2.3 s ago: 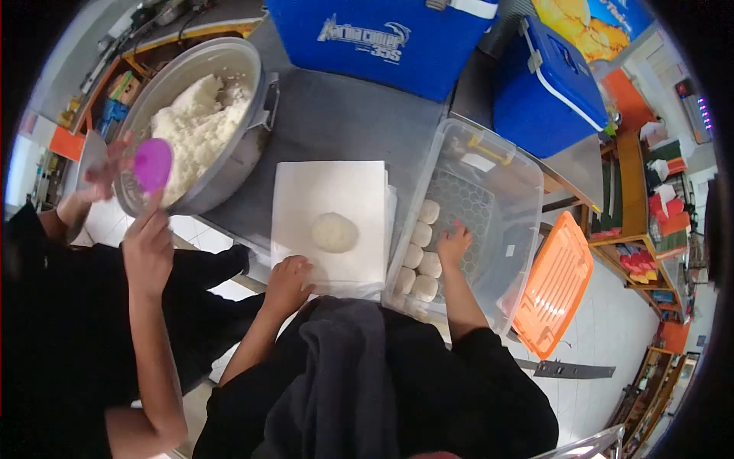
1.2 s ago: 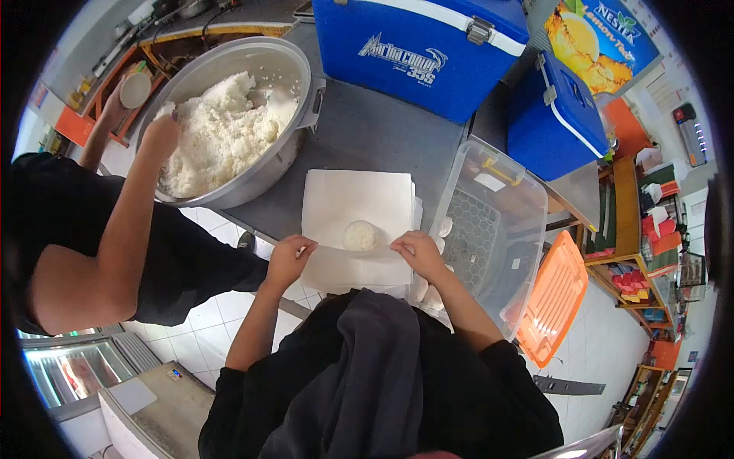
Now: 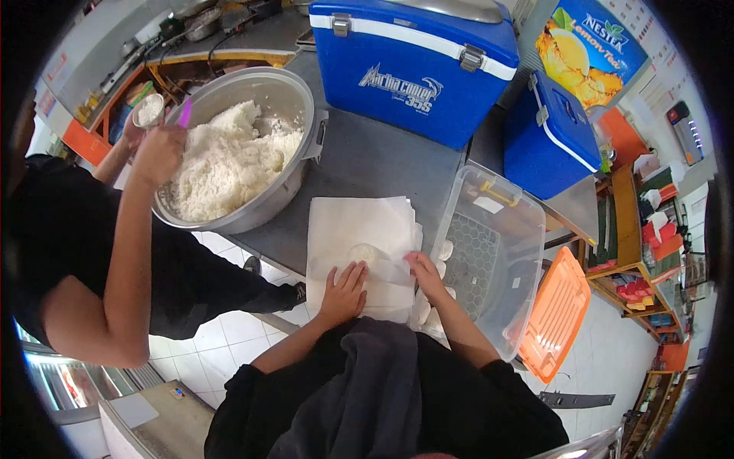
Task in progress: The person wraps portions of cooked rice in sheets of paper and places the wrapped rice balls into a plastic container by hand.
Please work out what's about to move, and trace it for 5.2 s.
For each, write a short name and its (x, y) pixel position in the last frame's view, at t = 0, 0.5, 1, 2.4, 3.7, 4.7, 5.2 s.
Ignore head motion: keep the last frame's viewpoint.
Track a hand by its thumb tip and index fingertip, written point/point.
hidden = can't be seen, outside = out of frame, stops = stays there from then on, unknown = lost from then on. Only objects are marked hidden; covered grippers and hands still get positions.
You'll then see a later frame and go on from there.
rice ball with white paper wrapper: (364, 257) (358, 256) (363, 268) (364, 255) (444, 280) (449, 277) (453, 278)
left hand: (362, 292)/(365, 268) (366, 263)/(361, 229) (361, 270)/(364, 260) (346, 246)/(342, 239) (423, 300)/(435, 273) (380, 338)/(384, 320) (353, 307)/(352, 296)
right hand: (403, 264)/(405, 259) (412, 255)/(408, 240) (369, 296)/(358, 281) (380, 254)/(385, 234) (463, 277)/(438, 267) (442, 279)/(462, 269) (387, 304)/(386, 294)

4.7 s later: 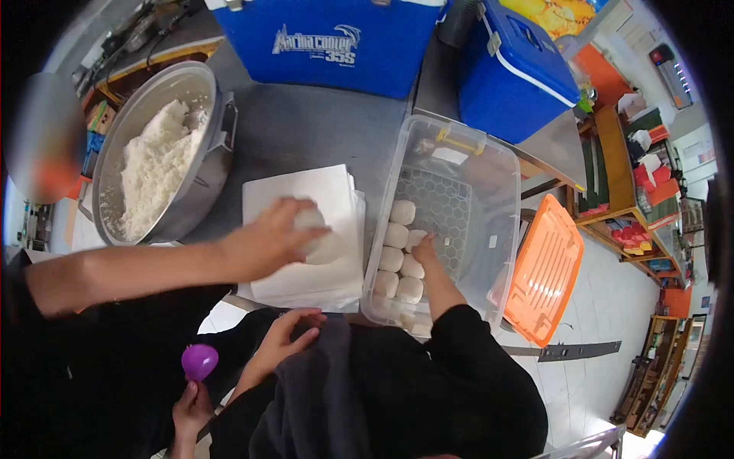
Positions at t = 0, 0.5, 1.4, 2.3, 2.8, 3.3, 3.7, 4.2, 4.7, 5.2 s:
rice ball with white paper wrapper: (312, 235) (312, 235) (312, 235) (309, 237) (310, 238) (310, 238) (309, 239) (295, 235) (307, 241) (310, 250)
left hand: (317, 334)/(320, 313) (297, 297)/(295, 285) (272, 291)/(271, 286) (277, 267)/(274, 254) (313, 284)/(309, 255) (306, 257)/(306, 249) (306, 253)/(305, 249) (302, 245)/(298, 226) (307, 264)/(312, 247) (309, 269)/(312, 245)
right hand: (410, 245)/(431, 231) (332, 289)/(328, 278) (329, 275)/(333, 274) (327, 229)/(336, 228) (353, 258)/(355, 244) (348, 212)/(355, 195) (330, 213)/(340, 187) (347, 240)/(343, 233) (321, 271)/(313, 257) (330, 256)/(320, 247)

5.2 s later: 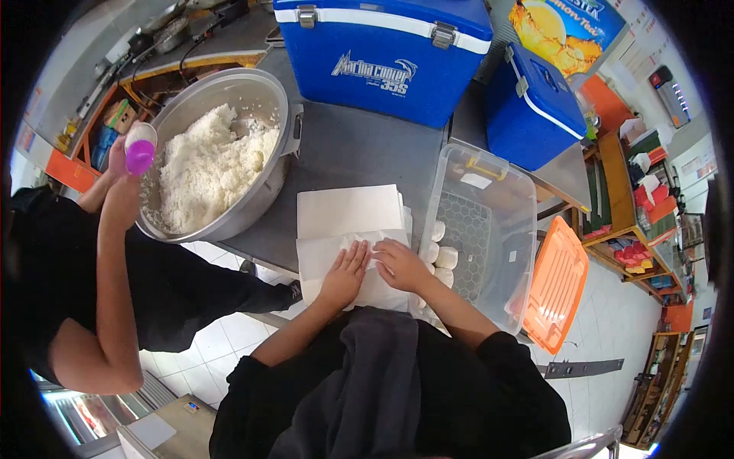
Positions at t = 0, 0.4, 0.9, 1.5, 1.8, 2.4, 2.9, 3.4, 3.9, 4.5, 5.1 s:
rice ball with white paper wrapper: (366, 256) (361, 250) (359, 246) (363, 252) (390, 249) (461, 236) (448, 238) (444, 241) (450, 238) stops
left hand: (363, 274)/(367, 251) (332, 270)/(338, 255) (335, 232)/(329, 228) (343, 257)/(344, 252) (369, 254)/(371, 244) (406, 291)/(419, 275) (377, 313)/(384, 303) (374, 329)/(379, 325) (389, 327)/(394, 322) (344, 301)/(344, 288) (342, 298)/(337, 297)
right hand: (387, 260)/(379, 252) (391, 261)/(388, 255) (380, 239)/(385, 224) (381, 259)/(378, 247) (406, 242)/(390, 236) (467, 229)/(463, 233) (447, 231)/(453, 234) (441, 240)/(439, 228) (538, 157)/(545, 149) (387, 301)/(381, 288) (379, 293)/(385, 291)

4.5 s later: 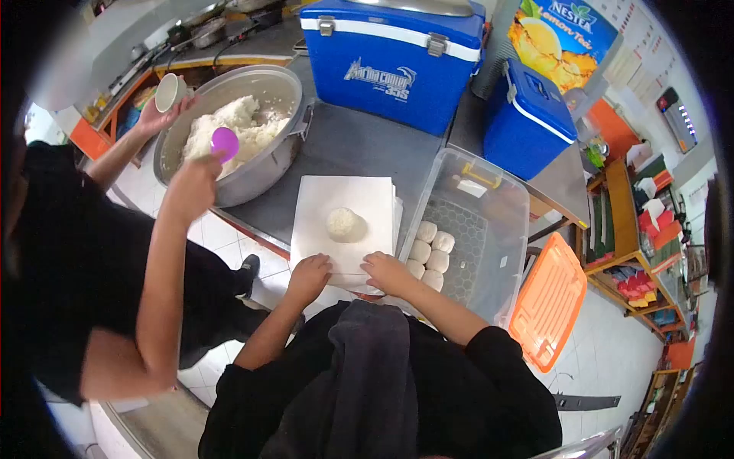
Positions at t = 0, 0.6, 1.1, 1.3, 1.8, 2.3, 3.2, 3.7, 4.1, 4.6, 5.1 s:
left hand: (327, 275)/(329, 263) (325, 270)/(321, 268) (310, 266)/(311, 261) (293, 259)/(295, 254) (297, 234)/(300, 230) (297, 222)/(297, 217) (338, 238)/(342, 219) (341, 214)/(341, 211) (342, 250)/(343, 231) (326, 252)/(323, 230) (324, 216)/(321, 215)
right hand: (369, 281)/(365, 268) (362, 270)/(368, 269) (363, 265)/(369, 265) (377, 257)/(375, 255) (381, 222)/(384, 228) (377, 227)/(385, 233) (378, 192)/(391, 179) (340, 251)/(332, 241) (388, 233)/(391, 221) (361, 246)/(360, 236) (363, 221)/(366, 214)

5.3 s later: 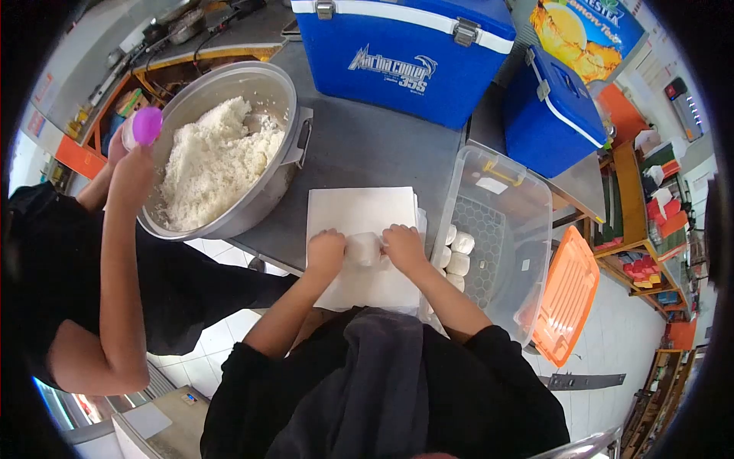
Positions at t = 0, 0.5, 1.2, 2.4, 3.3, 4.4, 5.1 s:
rice ball with white paper wrapper: (364, 249) (376, 252) (483, 289) (467, 311) stops
left hand: (341, 251)/(338, 246) (353, 257)/(354, 252) (389, 317)/(397, 298) (342, 309)/(346, 294) (346, 294)/(339, 288) (327, 257)/(321, 237) (359, 256)/(359, 240)
right hand: (386, 248)/(388, 240) (386, 267)/(385, 259) (475, 290)/(481, 273) (384, 308)/(383, 299) (378, 291)/(391, 286) (410, 253)/(420, 243) (399, 202)/(412, 185)

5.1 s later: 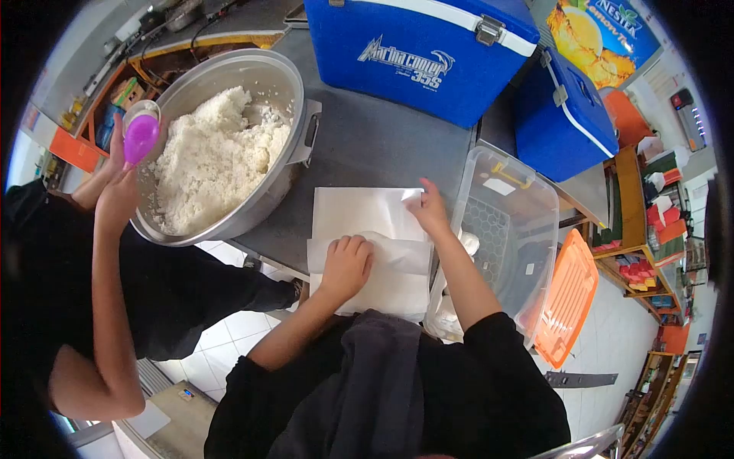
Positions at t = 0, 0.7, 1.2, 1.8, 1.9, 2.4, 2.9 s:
rice ball with white paper wrapper: (367, 246) (373, 254) (372, 252) (370, 247) (371, 250) (408, 261) (490, 273)
left hand: (368, 260)/(369, 244) (363, 263)/(364, 257) (354, 274)/(357, 256) (346, 246)/(344, 238) (348, 255)/(345, 249) (381, 265)/(386, 260) (410, 325)/(422, 317)
right hand: (408, 203)/(421, 185) (380, 279)/(375, 262) (388, 270)/(390, 254) (396, 245)/(397, 234) (394, 255)/(397, 247) (418, 267)/(411, 253) (491, 276)/(501, 260)

